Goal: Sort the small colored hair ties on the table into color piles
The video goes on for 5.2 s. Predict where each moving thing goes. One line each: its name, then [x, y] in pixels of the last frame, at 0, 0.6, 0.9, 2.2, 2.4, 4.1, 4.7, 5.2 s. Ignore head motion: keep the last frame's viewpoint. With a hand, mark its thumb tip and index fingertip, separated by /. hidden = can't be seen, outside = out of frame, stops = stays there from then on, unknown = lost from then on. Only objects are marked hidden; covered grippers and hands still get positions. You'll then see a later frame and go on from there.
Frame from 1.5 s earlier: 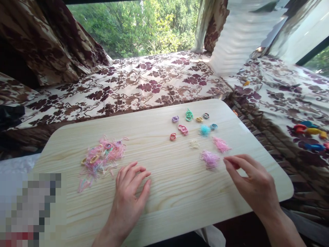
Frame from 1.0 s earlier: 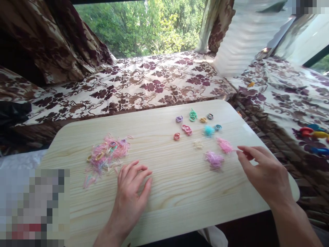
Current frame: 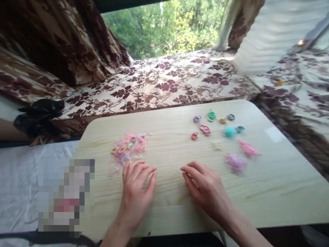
left hand: [152, 173]/[157, 171] [171, 177]/[174, 175] [168, 176]/[171, 173] [161, 175]/[164, 172] [159, 174]/[162, 171] [159, 176]/[162, 173] [114, 180]/[118, 176] [116, 173]/[119, 175]
right hand: [185, 172]/[180, 170] [253, 165]/[249, 162] [252, 164]/[248, 164] [265, 158]/[261, 154] [240, 166]/[234, 163] [258, 161]/[251, 159] [165, 177]/[162, 169] [167, 177]/[164, 171]

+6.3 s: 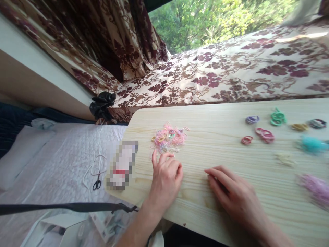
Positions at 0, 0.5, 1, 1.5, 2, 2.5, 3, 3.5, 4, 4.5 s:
small purple hair tie: hidden [217, 183] [270, 199] outside hidden hidden hidden hidden hidden hidden
left hand: [179, 165]/[183, 172] [209, 178]/[215, 186] [217, 180]/[221, 184] [212, 179]/[216, 179] [210, 180]/[214, 180] [207, 180]/[212, 179] [194, 171]/[198, 170] [159, 163]/[162, 162] [165, 160]/[169, 160] [165, 161]/[170, 160]
right hand: [211, 177]/[205, 173] [226, 184]/[220, 177] [281, 205]/[272, 204] outside [326, 192]/[308, 176] outside/[322, 184] outside [219, 176]/[213, 167] stops

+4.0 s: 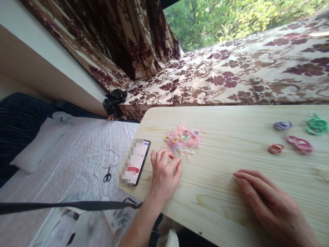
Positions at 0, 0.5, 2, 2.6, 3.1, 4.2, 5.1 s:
left hand: [179, 163]/[183, 162] [180, 163]/[184, 163] [213, 175]/[215, 180] [225, 179]/[227, 183] [216, 179]/[222, 179] [196, 169]/[201, 168] [187, 160]/[187, 163]
right hand: [241, 185]/[234, 177] [241, 186]/[233, 177] [244, 183]/[234, 177] [247, 185]/[239, 187] outside [235, 185]/[227, 178] [237, 182]/[230, 176]

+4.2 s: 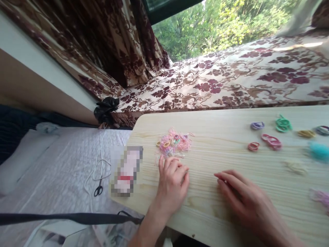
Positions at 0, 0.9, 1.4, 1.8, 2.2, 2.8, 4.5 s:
small pink hair tie: hidden hidden [183, 166] [205, 180] hidden hidden hidden
left hand: [187, 171]/[191, 170] [178, 163]/[179, 166] [179, 165]/[180, 171] [199, 176]/[201, 183] [206, 182]/[208, 188] [219, 183]/[221, 188] [214, 183]/[217, 180]
right hand: [221, 183]/[214, 177] [223, 180]/[217, 175] [224, 180]/[217, 176] [225, 180]/[216, 176] [226, 188]/[216, 178] [249, 195]/[240, 195] [288, 199]/[279, 188]

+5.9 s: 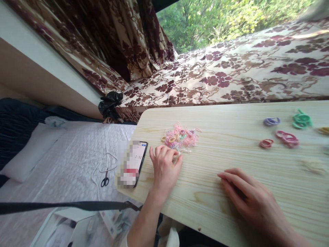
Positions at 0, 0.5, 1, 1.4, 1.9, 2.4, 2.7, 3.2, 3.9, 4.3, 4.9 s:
small pale yellow hair tie: hidden hidden hidden hidden hidden [212, 166] [217, 168] [239, 170] [286, 173] outside [323, 161]
left hand: [180, 155]/[179, 156] [177, 154]/[179, 158] [178, 155]/[183, 158] [190, 161]/[194, 166] [198, 161]/[205, 162] [210, 164]/[214, 165] [212, 165]/[215, 165] [213, 166]/[217, 167] [206, 163]/[210, 163] stops
right hand: [224, 182]/[218, 177] [225, 181]/[218, 176] [225, 183]/[217, 178] [225, 180]/[217, 177] [229, 175]/[219, 169] [225, 167]/[219, 159] [225, 168]/[220, 167] [229, 169]/[223, 169] [293, 180]/[277, 173] outside [326, 166]/[309, 160]

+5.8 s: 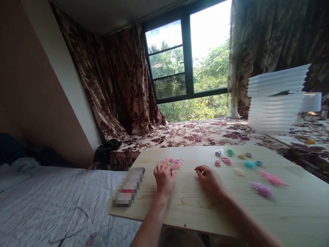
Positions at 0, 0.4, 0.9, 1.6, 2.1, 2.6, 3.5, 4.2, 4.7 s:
left hand: [170, 171]/[173, 170] [171, 171]/[174, 170] [170, 171]/[174, 170] [167, 171]/[170, 170] [168, 172]/[170, 170] [170, 173]/[172, 172] [171, 173]/[171, 173] [169, 172]/[171, 173] [179, 172]/[181, 172]

